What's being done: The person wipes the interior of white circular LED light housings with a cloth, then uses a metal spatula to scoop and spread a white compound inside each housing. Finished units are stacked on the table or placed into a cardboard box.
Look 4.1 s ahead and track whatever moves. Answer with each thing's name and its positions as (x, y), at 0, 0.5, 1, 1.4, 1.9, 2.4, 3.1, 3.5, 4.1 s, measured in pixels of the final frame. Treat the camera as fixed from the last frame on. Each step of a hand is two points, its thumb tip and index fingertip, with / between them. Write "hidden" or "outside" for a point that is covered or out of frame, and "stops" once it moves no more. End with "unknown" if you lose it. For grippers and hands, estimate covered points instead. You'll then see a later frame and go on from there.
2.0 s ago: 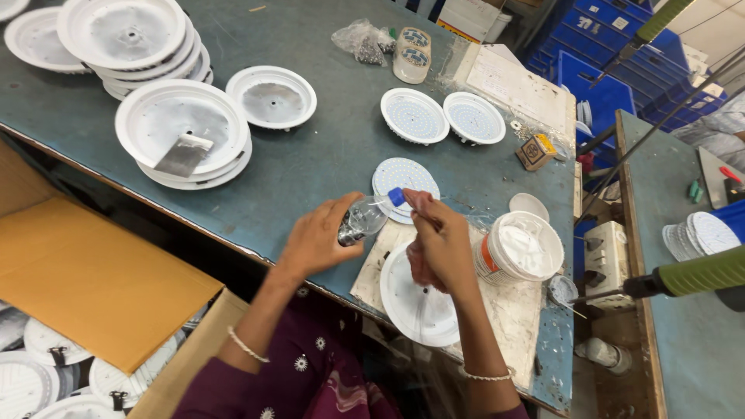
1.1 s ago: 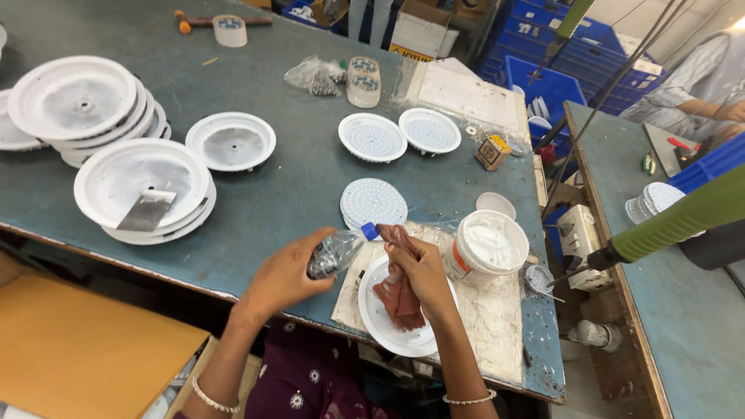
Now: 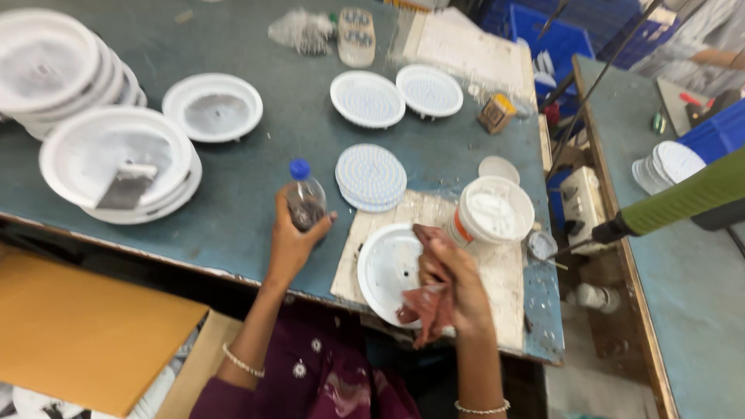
clear plastic bottle with blue cap: (306, 201) (316, 218) stops
reddish-brown cloth: (428, 300) (481, 363) (466, 335) (454, 303) (449, 281) (449, 282) (427, 357) (431, 344) (427, 343)
left hand: (333, 218)/(297, 185) (334, 254)/(285, 231) (428, 258)/(426, 224) (426, 261)/(436, 240) (424, 258)/(434, 240) (423, 251)/(430, 230) (418, 248)/(427, 227) (428, 253)/(423, 233) (427, 250)/(422, 230)
right hand: (439, 246)/(428, 246) (488, 324)/(486, 312) (473, 299)/(466, 284) (450, 319)/(453, 306) (442, 290)/(451, 276) (444, 291)/(451, 275) (439, 329)/(446, 325) (443, 307)/(451, 304) (443, 297)/(451, 298)

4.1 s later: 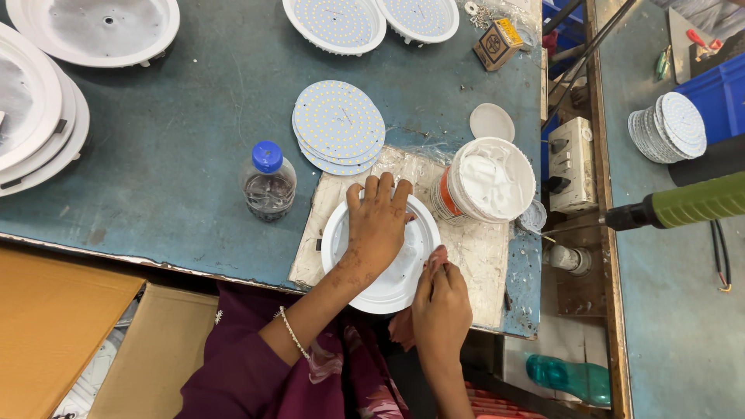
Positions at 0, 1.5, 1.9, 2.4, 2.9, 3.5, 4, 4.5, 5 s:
reddish-brown cloth: (406, 320) (409, 312) (406, 315) (389, 329) (402, 328) (410, 328) (412, 316) (435, 262) (429, 232)
right hand: (428, 269)/(435, 269) (421, 299)/(426, 303) (428, 292)/(435, 269) (415, 313)/(421, 308) (422, 296)/(430, 310) (436, 282)/(441, 287) (430, 252)/(438, 246) (424, 271)/(437, 261) (420, 243)/(429, 229)

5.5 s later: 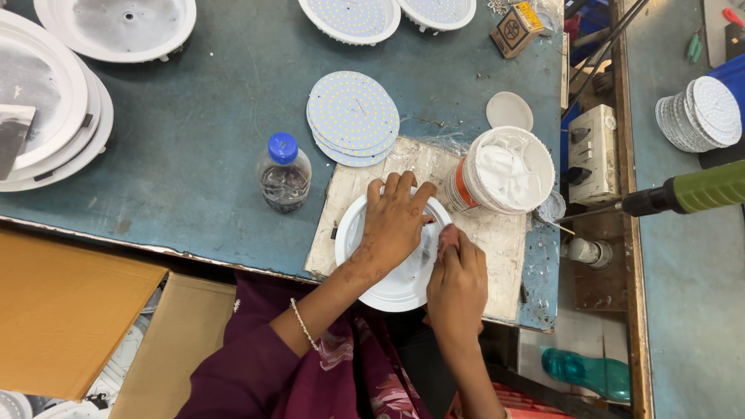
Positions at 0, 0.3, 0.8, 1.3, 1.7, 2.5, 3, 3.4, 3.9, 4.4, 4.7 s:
reddish-brown cloth: (448, 239) (447, 247) (450, 247) (447, 268) (444, 285) (445, 281) (443, 290) (447, 274) (444, 290) (444, 293) (440, 306)
right hand: (442, 250)/(445, 239) (442, 263)/(447, 254) (446, 259)/(450, 253) (451, 270)/(455, 267) (451, 276)/(455, 267) (452, 262)/(454, 262) (453, 276)/(455, 272) (453, 259)/(454, 265) (454, 271)/(456, 270) (455, 276)/(458, 270) (452, 292)/(457, 289)

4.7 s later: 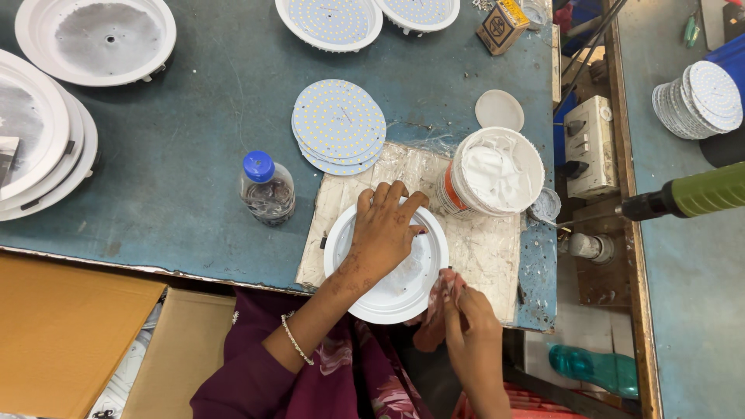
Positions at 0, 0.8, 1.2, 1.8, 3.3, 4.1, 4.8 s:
reddish-brown cloth: (435, 312) (412, 324) (443, 244) (439, 252) (437, 380) (440, 375) (400, 353)
white circular LED light housing: (385, 261) (386, 259) (386, 258) (384, 260) (395, 260) (402, 258) (403, 257)
left hand: (422, 229)/(425, 203) (421, 227)/(426, 204) (421, 226)/(426, 199) (424, 229)/(428, 202) (364, 291)/(339, 246) (361, 295)/(338, 243) (365, 282)/(349, 239)
right hand: (448, 297)/(452, 295) (425, 315)/(437, 304) (435, 257)/(445, 244) (433, 262)/(442, 258) (483, 335)/(464, 343) (482, 338)/(460, 336) (432, 327)/(434, 321)

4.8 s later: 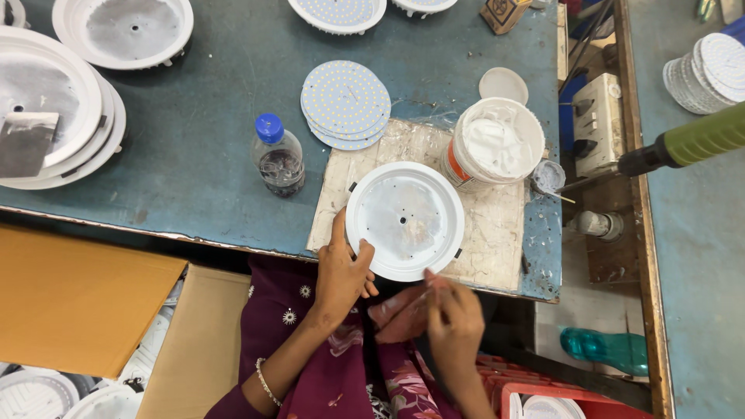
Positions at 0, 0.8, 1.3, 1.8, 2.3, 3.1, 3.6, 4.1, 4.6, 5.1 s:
reddish-brown cloth: (402, 312) (397, 304) (399, 309) (369, 304) (377, 291) (417, 294) (413, 293) (412, 286) stops
white circular LED light housing: (404, 221) (403, 219) (399, 218) (402, 216) (403, 217) (402, 218) (401, 224) (400, 209) (388, 214) (392, 215)
left hand: (368, 244)/(353, 204) (365, 241)/(351, 204) (362, 240)/(349, 203) (363, 236)/(349, 199) (365, 238)/(350, 202) (365, 240)/(351, 203) (359, 240)/(343, 202) (356, 218)/(335, 187) (345, 221)/(333, 188) (373, 216)/(363, 169)
right hand: (433, 288)/(435, 282) (418, 289)/(416, 279) (432, 282)/(436, 276) (392, 291)/(395, 283) (382, 292)/(385, 288) (436, 269)/(445, 262) (445, 246)/(451, 242) (441, 242)/(448, 236) (434, 255)/(440, 244) (438, 232)/(446, 222)

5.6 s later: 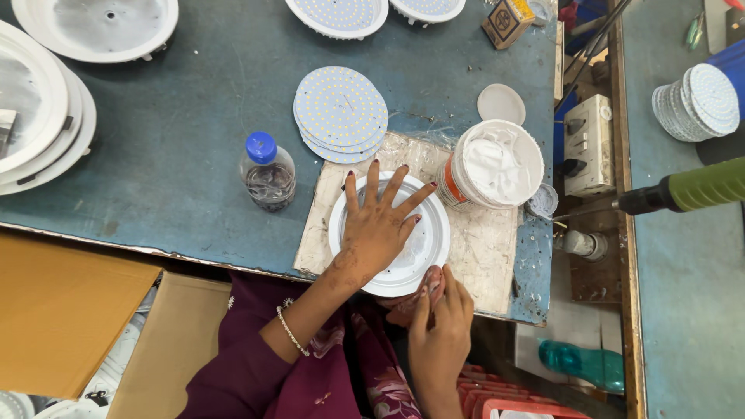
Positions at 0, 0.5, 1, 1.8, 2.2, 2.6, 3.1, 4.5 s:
reddish-brown cloth: (412, 303) (419, 297) (416, 300) (421, 297) (421, 296) (411, 301) (412, 311) (439, 337)
white circular LED light housing: (389, 234) (390, 233) (393, 229) (392, 228) (391, 226) (392, 228) (393, 232) (415, 255)
left hand: (418, 219)/(433, 184) (418, 217)/(434, 183) (416, 214)/(430, 176) (416, 212)/(428, 175) (414, 211)/(426, 175) (414, 212)/(428, 175) (417, 205)/(427, 170) (351, 223)/(356, 234)
right hand: (422, 293)/(437, 273) (448, 260)/(454, 258) (444, 246)/(451, 245) (443, 243)/(451, 242) (444, 235)/(451, 234) (440, 257)/(446, 256) (434, 271)/(439, 277) (463, 284)/(456, 285)

